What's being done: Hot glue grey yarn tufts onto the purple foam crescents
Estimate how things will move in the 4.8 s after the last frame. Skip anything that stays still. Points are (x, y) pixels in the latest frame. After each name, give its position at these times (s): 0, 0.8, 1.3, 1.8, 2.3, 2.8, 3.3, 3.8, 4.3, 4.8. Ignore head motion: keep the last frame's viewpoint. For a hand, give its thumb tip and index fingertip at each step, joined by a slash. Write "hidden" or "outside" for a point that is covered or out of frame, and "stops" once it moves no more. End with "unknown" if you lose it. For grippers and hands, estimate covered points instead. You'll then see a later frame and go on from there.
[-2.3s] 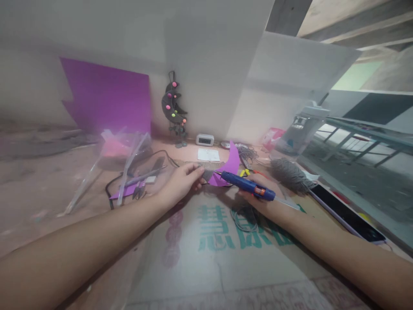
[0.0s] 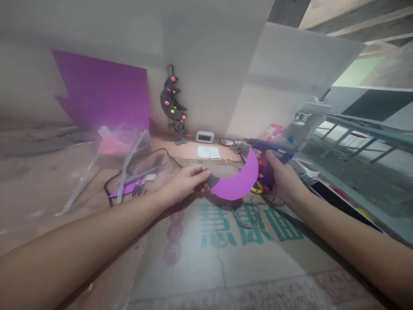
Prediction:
purple foam crescent: (241, 183) (240, 187) (226, 152) (224, 152) (232, 168) (229, 155) (216, 151) (219, 152) (232, 159) (238, 195)
blue hot glue gun: (270, 151) (219, 145) (212, 150) stops
loose grey yarn strand: (247, 214) (247, 214) (247, 214) (215, 199) (246, 213) (246, 211) (246, 213) (242, 217) (247, 212) (247, 215)
left hand: (213, 174)/(207, 183) (215, 174)/(208, 182) (205, 163)/(204, 170) (207, 165)/(204, 171) (212, 174)/(209, 180) (212, 176)/(210, 179) (215, 177)/(215, 181) (214, 177)/(212, 184) (214, 179)/(217, 181) (218, 193)/(222, 198)
right hand: (266, 152)/(258, 159) (223, 153)/(225, 149) (232, 166)/(225, 165) (218, 211)/(220, 218) (241, 177)/(237, 173) (231, 171)/(228, 180) (222, 184)/(217, 183) (226, 185)/(226, 192) (234, 181)/(231, 183) (234, 183)/(234, 186)

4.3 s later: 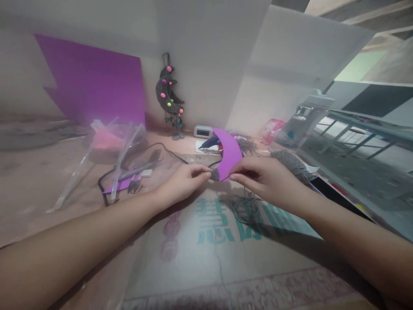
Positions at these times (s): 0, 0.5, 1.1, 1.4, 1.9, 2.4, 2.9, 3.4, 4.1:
purple foam crescent: (231, 154) (236, 191) (253, 208) (255, 205) (231, 155) (231, 155) (226, 154) stops
loose grey yarn strand: (245, 208) (245, 211) (274, 194) (275, 192) (244, 209) stops
left hand: (212, 174)/(215, 176) (216, 188)/(220, 193) (219, 203)/(223, 208) (219, 203)/(221, 207) (214, 172)/(207, 183) (218, 182)/(215, 173) (215, 179)/(210, 181) (213, 167)/(213, 180) (210, 165)/(212, 177)
right hand: (232, 176)/(229, 178) (232, 178)/(232, 181) (248, 163)/(249, 167) (247, 160)/(248, 164) (244, 159)/(236, 174) (232, 168)/(233, 185) (229, 173)/(232, 189) (227, 176)/(230, 190) (228, 173)/(232, 188)

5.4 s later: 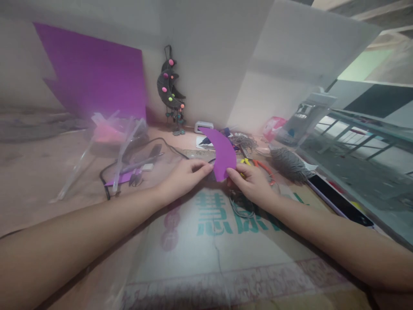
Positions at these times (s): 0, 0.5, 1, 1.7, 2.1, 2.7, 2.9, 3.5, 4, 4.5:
purple foam crescent: (225, 152) (225, 151) (228, 150) (228, 150) (227, 150) (226, 151) (228, 151) (237, 149) (227, 198) (217, 198)
left hand: (215, 167)/(214, 177) (216, 174)/(215, 180) (216, 173)/(216, 179) (219, 180)/(213, 179) (220, 179)/(210, 183) (215, 174)/(216, 164) (217, 178)/(218, 156) (210, 164)/(210, 162) (209, 165)/(215, 165) (211, 167)/(217, 163)
right hand: (227, 170)/(230, 184) (228, 169)/(231, 183) (225, 172)/(227, 183) (225, 171)/(228, 184) (225, 173)/(227, 184) (224, 174)/(226, 185) (224, 172)/(226, 184) (227, 169)/(226, 175) (224, 178)/(215, 168) (224, 174)/(217, 157)

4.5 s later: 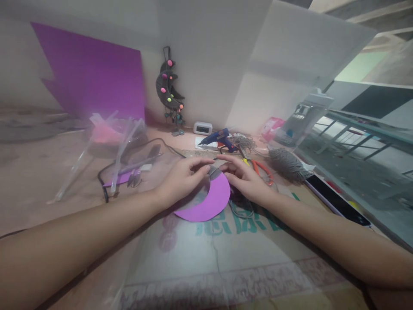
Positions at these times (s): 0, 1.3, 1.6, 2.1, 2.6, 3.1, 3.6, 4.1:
purple foam crescent: (216, 198) (211, 191) (214, 191) (219, 195) (219, 197) (219, 190) stops
blue hot glue gun: (218, 137) (218, 137) (218, 137) (218, 137) (216, 137) (244, 133) (254, 169) (250, 178)
left hand: (209, 167)/(216, 163) (201, 157)/(205, 156) (207, 160)/(204, 171) (209, 165)/(206, 174) (210, 166)/(206, 176) (206, 161)/(203, 173) (204, 159)/(199, 172) (205, 159)/(199, 171)
right hand: (223, 174)/(216, 158) (222, 173)/(224, 180) (222, 172)/(226, 181) (240, 147)/(238, 138) (219, 144)/(221, 145) (238, 142)/(234, 142) (242, 174)/(241, 173) (239, 183)/(244, 184)

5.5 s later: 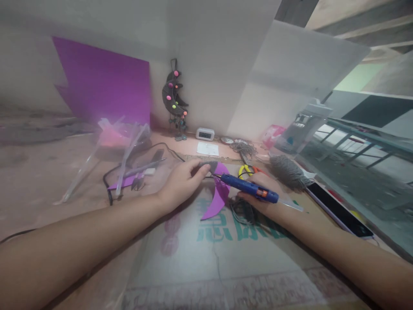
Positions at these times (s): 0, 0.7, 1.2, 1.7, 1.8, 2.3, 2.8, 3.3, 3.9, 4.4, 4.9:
blue hot glue gun: (250, 188) (249, 188) (248, 188) (248, 187) (248, 187) (250, 185) (250, 182) (250, 181) (254, 179) stops
right hand: (239, 192)/(245, 192) (239, 192)/(245, 191) (238, 192)/(244, 192) (237, 191)/(246, 193) (238, 190)/(247, 192) (240, 187)/(247, 190) (240, 185)/(247, 186) (241, 184)/(246, 185) (243, 182)/(246, 181) (244, 184)/(245, 182) (245, 183)/(250, 185)

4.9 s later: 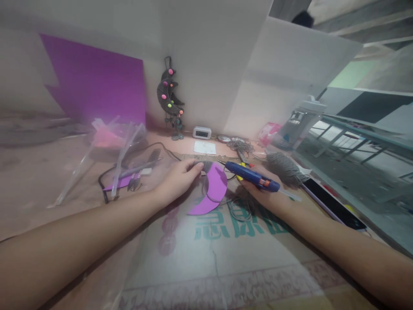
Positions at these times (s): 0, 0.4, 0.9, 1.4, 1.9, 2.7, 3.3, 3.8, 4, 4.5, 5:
purple foam crescent: (216, 190) (217, 190) (216, 191) (216, 193) (216, 195) (216, 196) (218, 190) (219, 201) (219, 200) (219, 193) (215, 177)
blue hot glue gun: (252, 177) (251, 177) (248, 179) (247, 180) (247, 180) (246, 178) (251, 169) (236, 137) (216, 136) (215, 141) (216, 140)
left hand: (203, 165)/(198, 176) (203, 164)/(198, 177) (204, 165)/(198, 177) (204, 166)/(199, 177) (204, 167)/(199, 178) (205, 167)/(201, 178) (205, 165)/(200, 177) (209, 171)/(205, 182) (210, 171)/(203, 183) (206, 166)/(201, 177) (198, 155)/(197, 166)
right hand: (241, 181)/(247, 182) (241, 183)/(242, 179) (239, 183)/(240, 179) (236, 185)/(240, 180) (236, 184)/(240, 181) (237, 182)/(241, 180) (242, 173)/(242, 173) (231, 144)/(233, 140) (216, 144)/(217, 142) (224, 145)/(225, 138) (224, 187)/(214, 183)

